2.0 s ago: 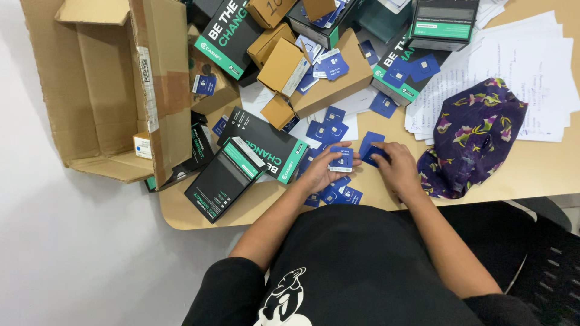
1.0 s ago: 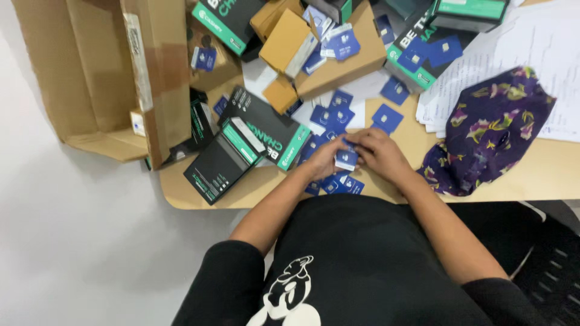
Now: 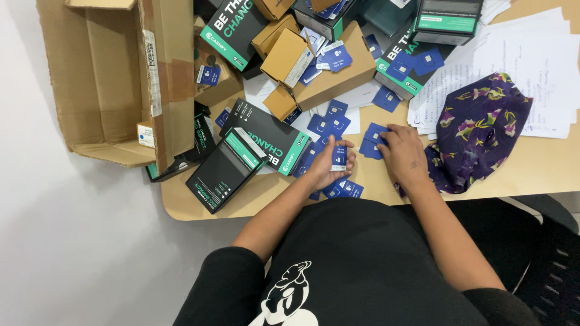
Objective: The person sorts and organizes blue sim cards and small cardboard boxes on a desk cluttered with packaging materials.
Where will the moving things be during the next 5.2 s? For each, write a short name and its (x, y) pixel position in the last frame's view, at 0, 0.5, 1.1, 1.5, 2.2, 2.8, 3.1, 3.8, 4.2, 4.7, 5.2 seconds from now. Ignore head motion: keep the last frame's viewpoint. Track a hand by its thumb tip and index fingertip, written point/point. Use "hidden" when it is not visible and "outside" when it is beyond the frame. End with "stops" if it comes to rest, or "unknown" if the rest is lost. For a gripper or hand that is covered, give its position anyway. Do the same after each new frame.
blue sim card: (377, 134) (371, 142) (362, 146) (350, 156) (352, 157) hidden hidden hidden hidden hidden hidden
blue sim card: hidden (364, 170) (364, 170) (364, 170) (364, 170) (364, 170) (364, 170) (364, 159) (366, 152) (367, 146) (366, 140)
blue sim card: hidden hidden hidden hidden hidden (359, 156) (365, 149) (368, 149) (365, 130) stops
right hand: (380, 146)/(384, 131) (380, 140)/(378, 131) (370, 150)/(368, 136) (362, 151)/(354, 138) (344, 166)/(342, 137) (345, 178)/(347, 132) (367, 163)/(369, 136) (366, 170)/(372, 143) (378, 150)/(385, 140) (367, 159)/(373, 138) (377, 147)/(376, 132)

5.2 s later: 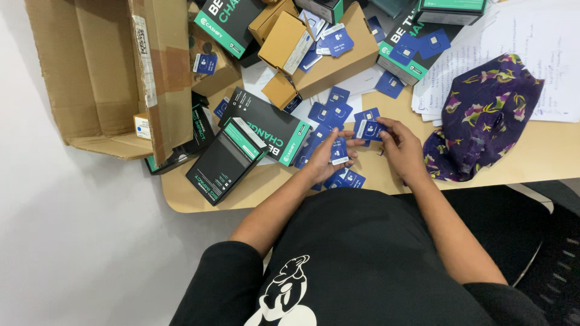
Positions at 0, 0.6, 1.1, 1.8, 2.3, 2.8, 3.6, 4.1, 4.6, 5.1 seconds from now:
blue sim card: (369, 130) (344, 152) hidden hidden hidden hidden hidden hidden hidden hidden
blue sim card: (367, 116) (367, 116) (367, 116) (370, 133) (366, 139) (362, 143) (359, 146) hidden hidden hidden
left hand: (335, 128)/(355, 133) (337, 126)/(357, 148) (333, 126)/(350, 140) (346, 131)/(360, 135) (339, 127)/(360, 139) (355, 150)/(356, 143) (347, 140)/(353, 137) (352, 146)/(352, 152) (344, 132)/(352, 138) (345, 133)/(353, 137)
right hand: (380, 138)/(379, 122) (358, 149)/(345, 137) (343, 171)/(341, 132) (374, 144)/(375, 114) (378, 141)/(374, 133) (369, 140)/(368, 136) (349, 156)/(358, 136) (345, 170)/(342, 131) (365, 156)/(372, 132) (365, 156)/(376, 133)

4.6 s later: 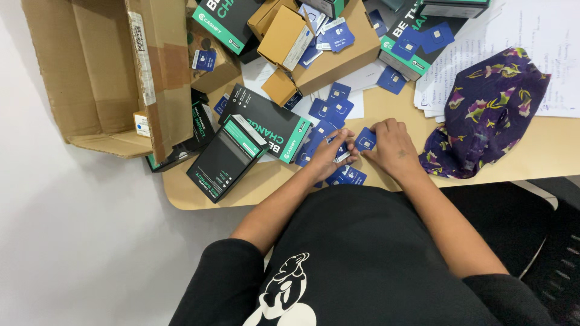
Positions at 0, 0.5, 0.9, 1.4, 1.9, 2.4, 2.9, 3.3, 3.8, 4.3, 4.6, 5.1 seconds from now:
stack of blue sim cards: (340, 149) (339, 149) (339, 150) (340, 150) (340, 149) (342, 150) (341, 154) (328, 146) (296, 158) (313, 170) (343, 155) (315, 140)
blue sim card: (365, 139) (365, 138) (368, 132) (354, 138) (364, 130) (345, 147) hidden hidden hidden hidden hidden hidden
bunch of loose blue sim cards: (324, 153) (324, 153) (324, 153) (324, 153) (324, 153) (324, 153) (324, 153) (324, 153) (329, 151) (382, 114) (385, 108) (386, 104)
left hand: (345, 129)/(353, 135) (345, 131)/(354, 134) (344, 131)/(353, 136) (347, 132)/(353, 132) (334, 125)/(352, 135) (348, 134)/(355, 135) (353, 148)/(357, 144) (332, 126)/(333, 135) (312, 151)/(308, 155) (321, 172)/(309, 140) (352, 162)/(352, 133) (328, 137)/(334, 134)
right hand: (366, 154)/(373, 129) (366, 153)/(377, 130) (376, 141)/(381, 134) (360, 154)/(360, 144) (375, 138)/(367, 119) (354, 157)/(356, 146) (348, 167)/(339, 127) (350, 176)/(352, 136) (341, 168)/(335, 138) (367, 141)/(366, 120) (389, 129)/(385, 113) (357, 156)/(365, 128)

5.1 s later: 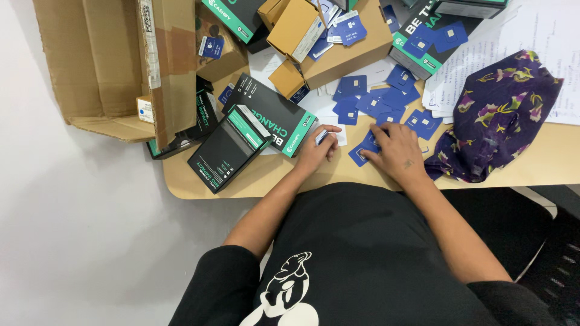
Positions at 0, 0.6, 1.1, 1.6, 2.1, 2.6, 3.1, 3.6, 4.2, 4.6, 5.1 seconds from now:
stack of blue sim cards: (321, 137) (329, 147) (332, 147) (333, 149) (335, 149) (334, 146) (335, 146) (338, 146) (334, 153) (335, 152) (334, 148)
blue sim card: hidden hidden (398, 135) (390, 153) (360, 143) (359, 144) (355, 147) hidden hidden hidden hidden
blue sim card: (361, 155) (376, 143) stops
left hand: (334, 134)/(339, 131) (329, 129)/(341, 130) (334, 129)/(345, 130) (339, 130)/(347, 137) (343, 133)/(355, 142) (348, 145)/(347, 127) (350, 146)/(353, 138) (349, 147)/(352, 139) (346, 147)/(348, 138) (344, 144)/(347, 139) (348, 136)/(345, 143)
right hand: (363, 155)/(372, 127) (379, 140)/(383, 135) (392, 144)/(397, 122) (388, 138)/(390, 127) (373, 144)/(375, 136) (372, 151)/(369, 144) (365, 142)/(364, 130) (351, 142)/(351, 135) (336, 166)/(324, 137) (339, 168)/(331, 135) (374, 157)/(377, 132)

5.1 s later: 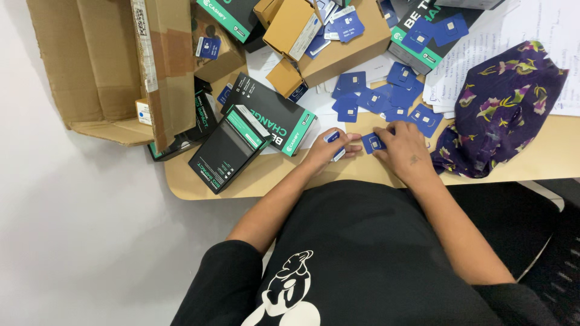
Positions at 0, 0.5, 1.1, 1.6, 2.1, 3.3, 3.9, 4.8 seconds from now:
stack of blue sim cards: (335, 146) (335, 147) (335, 146) (335, 146) (335, 146) (338, 152) (337, 149) (350, 141)
blue sim card: (373, 142) (375, 145) (367, 127) (362, 132) (356, 139) hidden hidden hidden
left hand: (349, 134)/(346, 140) (347, 135)/(347, 140) (343, 132)/(349, 135) (337, 125)/(347, 134) (341, 127)/(350, 136) (334, 128)/(349, 129) (342, 139)/(349, 125) (342, 137)/(353, 136)
right hand: (376, 154)/(378, 130) (376, 155)/(379, 132) (379, 129)/(381, 121) (375, 133)/(374, 132) (367, 138)/(366, 134) (339, 163)/(336, 136) (337, 163)/(333, 133) (349, 156)/(350, 123)

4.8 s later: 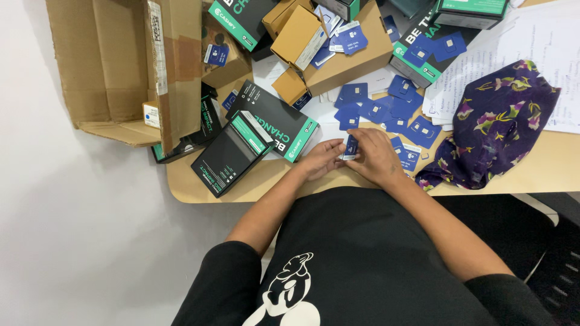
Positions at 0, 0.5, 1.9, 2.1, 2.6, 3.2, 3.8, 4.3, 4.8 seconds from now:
stack of blue sim cards: (350, 148) (348, 149) (349, 155) (351, 155) (375, 153) (381, 153) (375, 154) (379, 147) (378, 150)
small brown cardboard box: (290, 87) (290, 87) (290, 87) (290, 87) (290, 87) (281, 90) (277, 76) stops
small brown box with white label: (299, 38) (299, 38) (299, 38) (299, 38) (299, 38) (299, 38) (315, 21) outside outside
left hand: (342, 144)/(353, 144) (344, 149)/(353, 145) (350, 154)/(359, 150) (350, 155)/(359, 150) (348, 158)/(351, 139) (300, 99)/(257, 56) (352, 29)/outside outside (385, 9)/outside
right hand: (348, 162)/(350, 131) (346, 165)/(348, 131) (351, 169)/(353, 140) (351, 169)/(353, 140) (364, 166)/(376, 138) (367, 166)/(383, 139) (364, 164)/(380, 138) (367, 159)/(384, 130) (367, 161)/(384, 131)

